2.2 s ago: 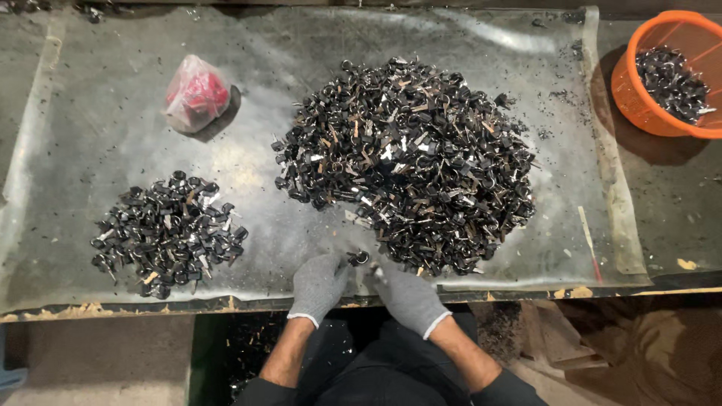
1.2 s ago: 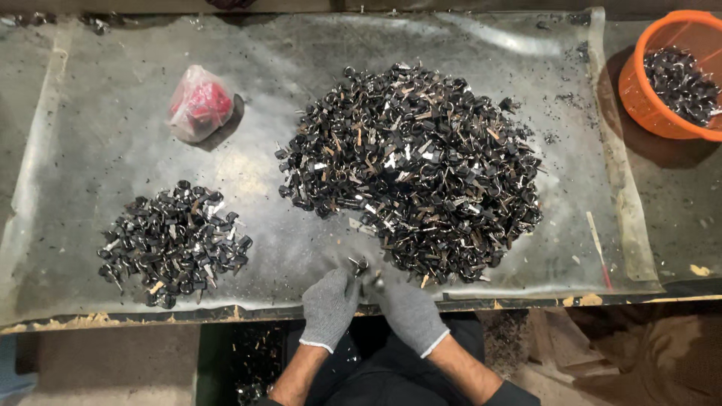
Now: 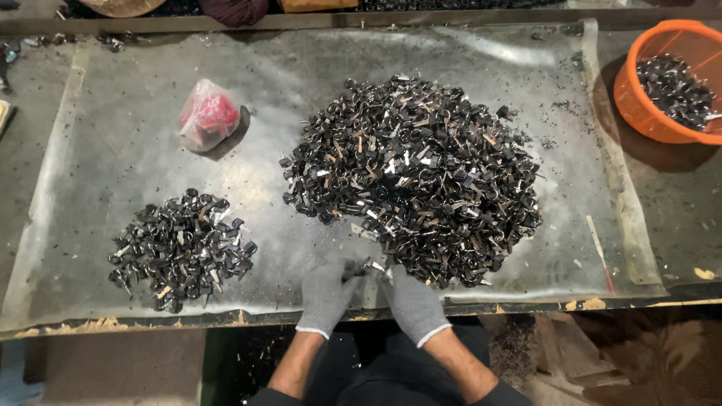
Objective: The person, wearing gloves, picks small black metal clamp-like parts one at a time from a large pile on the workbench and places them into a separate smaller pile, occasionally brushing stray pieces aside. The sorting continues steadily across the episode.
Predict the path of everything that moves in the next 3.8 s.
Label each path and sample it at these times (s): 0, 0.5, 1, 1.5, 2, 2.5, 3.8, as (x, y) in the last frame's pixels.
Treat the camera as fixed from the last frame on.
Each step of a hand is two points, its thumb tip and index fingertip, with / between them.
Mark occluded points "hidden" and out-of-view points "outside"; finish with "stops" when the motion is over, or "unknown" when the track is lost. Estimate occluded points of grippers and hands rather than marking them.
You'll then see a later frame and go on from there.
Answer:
left hand: (361, 278)/(352, 267) (357, 279)/(355, 275) (358, 277)/(356, 273) (351, 278)/(353, 271) (352, 284)/(352, 271) (351, 285)/(350, 274) (357, 286)/(354, 282)
right hand: (386, 287)/(398, 281) (377, 280)/(379, 274) (374, 284)/(382, 276) (366, 271)/(372, 253) (364, 274)/(376, 249) (366, 268)/(376, 247) (375, 289)/(377, 284)

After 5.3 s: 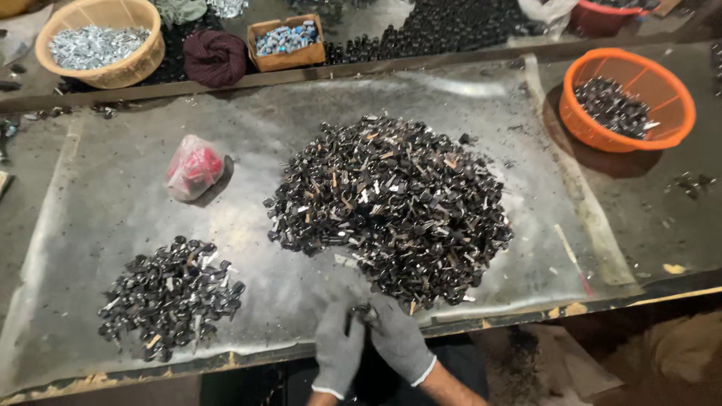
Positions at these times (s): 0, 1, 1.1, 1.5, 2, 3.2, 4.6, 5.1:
black-headed metal key: (360, 311) (354, 293) (352, 293) (351, 293) (351, 285) (352, 304) stops
small knife with wrapped handle: (372, 316) (364, 310) (362, 306) (356, 301) (355, 297) (358, 316) (361, 309) (360, 317)
left hand: (358, 316)/(353, 302) (346, 308)/(329, 283) (346, 304)/(342, 294) (344, 308)/(343, 301) (343, 308)/(345, 300) (345, 319)/(341, 319) (343, 317)/(345, 316) (346, 313)/(340, 312)
right hand: (371, 320)/(370, 301) (362, 320)/(369, 304) (360, 313)/(366, 305) (362, 307)/(368, 303) (362, 308)/(365, 279) (366, 319)/(371, 311) (354, 321)/(360, 310) (366, 326)/(366, 315)

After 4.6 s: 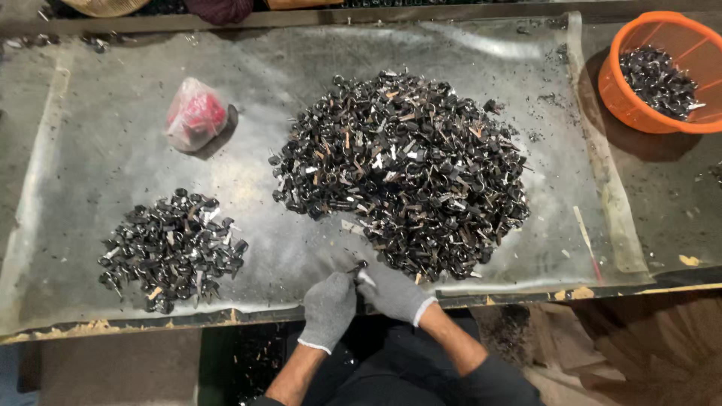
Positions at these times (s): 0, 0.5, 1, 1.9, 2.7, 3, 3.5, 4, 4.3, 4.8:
black-headed metal key: (358, 267) (354, 268) (353, 263) (352, 264) (349, 255) (348, 255) (346, 255) (354, 271) (348, 266) (290, 256)
small knife with wrapped handle: (365, 277) (364, 285) (368, 274) (356, 271) (355, 268) (354, 268) (356, 273) (358, 278) (351, 278) (358, 272)
left hand: (347, 284)/(349, 284) (350, 281)/(344, 280) (345, 273)/(335, 258) (344, 273)/(346, 263) (340, 274)/(342, 265) (338, 278)/(342, 265) (339, 279)/(345, 263) (344, 282)/(336, 281) (341, 282)/(340, 283) (302, 266)/(295, 260)
right hand: (358, 289)/(364, 279) (370, 295)/(370, 284) (365, 284)/(373, 250) (361, 279)/(366, 270) (358, 275)/(365, 265) (360, 275)/(363, 249) (356, 283)/(362, 277) (367, 287)/(367, 282) (361, 284)/(367, 275) (357, 281)/(362, 259)

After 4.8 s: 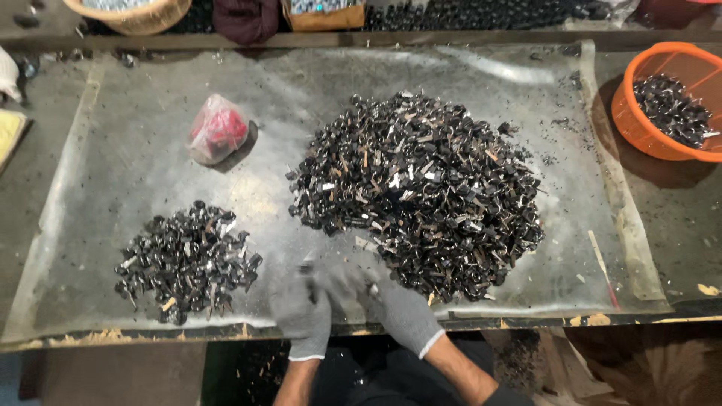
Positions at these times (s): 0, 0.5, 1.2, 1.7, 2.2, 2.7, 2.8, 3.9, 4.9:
black-headed metal key: hidden hidden (371, 275) (379, 298) (372, 288) (370, 281) (372, 280) (374, 282) (365, 277)
small knife with wrapped handle: (372, 290) (385, 292) (391, 297) (399, 297) (381, 287) (380, 292) hidden hidden (379, 284)
left hand: (318, 282)/(311, 276) (357, 273)/(353, 269) (374, 286)/(371, 274) (379, 308)/(377, 307) (363, 301)/(365, 290) (361, 293)/(361, 286) (362, 293)/(363, 287) (363, 295)/(363, 291) (358, 297)/(360, 277)
right hand: (371, 300)/(376, 277) (381, 305)/(393, 275) (385, 311)/(389, 280) (383, 326)/(381, 300) (393, 295)/(386, 279) (375, 302)/(382, 285) (382, 293)/(386, 290) (384, 294)/(388, 278) (375, 296)/(377, 283)

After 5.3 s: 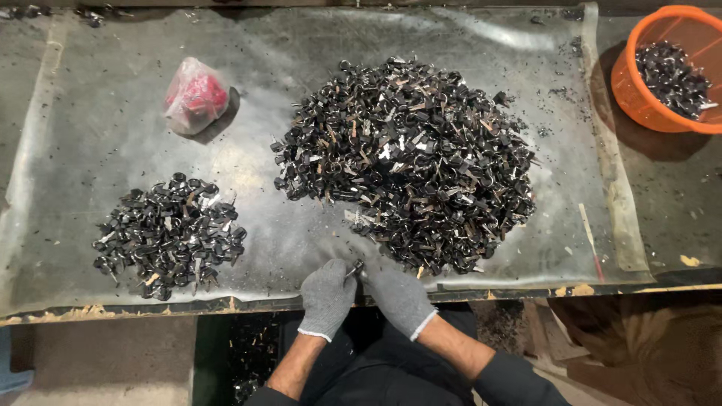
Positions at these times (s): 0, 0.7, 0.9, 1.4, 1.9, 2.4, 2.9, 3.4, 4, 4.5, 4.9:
black-headed metal key: (355, 268) (362, 262) (355, 262) (371, 261) (363, 254) (364, 253) (364, 251) (354, 258) (303, 249) hidden hidden
small knife with wrapped handle: (364, 273) (367, 274) (369, 286) (360, 289) (364, 266) (363, 267) (361, 269) (363, 272) (367, 266) (367, 277) (370, 278)
left hand: (350, 272)/(347, 270) (352, 275)/(348, 275) (349, 279)/(346, 282) (359, 266)/(365, 256) (351, 272)/(349, 264) (351, 272)/(353, 265) (348, 273)/(352, 256) (352, 277)/(347, 276) (331, 254)/(325, 252) (365, 247)/(368, 237) (363, 263)/(365, 250)
right hand: (369, 281)/(373, 261) (359, 288)/(361, 275) (372, 299)/(364, 277) (361, 296)/(357, 289) (365, 280)/(372, 267) (372, 268)/(374, 263) (356, 282)/(362, 269) (370, 281)/(373, 267) (362, 275)/(365, 243) (375, 292)/(378, 273) (376, 287)/(379, 277)

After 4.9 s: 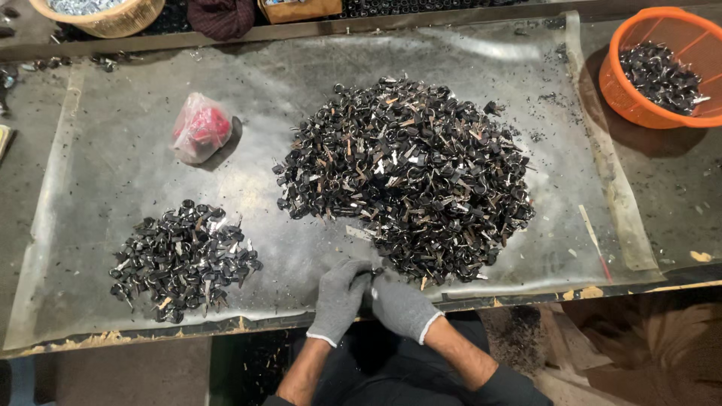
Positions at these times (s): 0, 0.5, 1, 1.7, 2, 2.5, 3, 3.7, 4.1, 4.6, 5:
black-headed metal key: (373, 272) (355, 266) (355, 262) (356, 264) (357, 261) (362, 260) (358, 266) (357, 266) (357, 267) (364, 277) (362, 275)
small knife with wrapped handle: (373, 291) (370, 278) (368, 277) (365, 275) (365, 275) (366, 275) (373, 271) (368, 276) (365, 283) (372, 285) (365, 287)
left hand: (364, 276)/(366, 263) (355, 281)/(352, 270) (349, 284)/(352, 270) (350, 282)/(351, 274) (351, 287)/(356, 276) (352, 282)/(354, 272) (357, 286)/(358, 275) (356, 285)/(360, 271) (354, 289)/(359, 273) (354, 288)/(352, 280) (350, 288)/(353, 274)
right hand: (380, 299)/(382, 290) (366, 287)/(373, 275) (375, 278)/(376, 253) (368, 284)/(377, 269) (376, 285)/(377, 265) (369, 280)/(374, 243) (378, 284)/(382, 271) (377, 282)/(378, 266) (371, 287)/(380, 276) (373, 294)/(381, 284) (380, 295)/(378, 282)

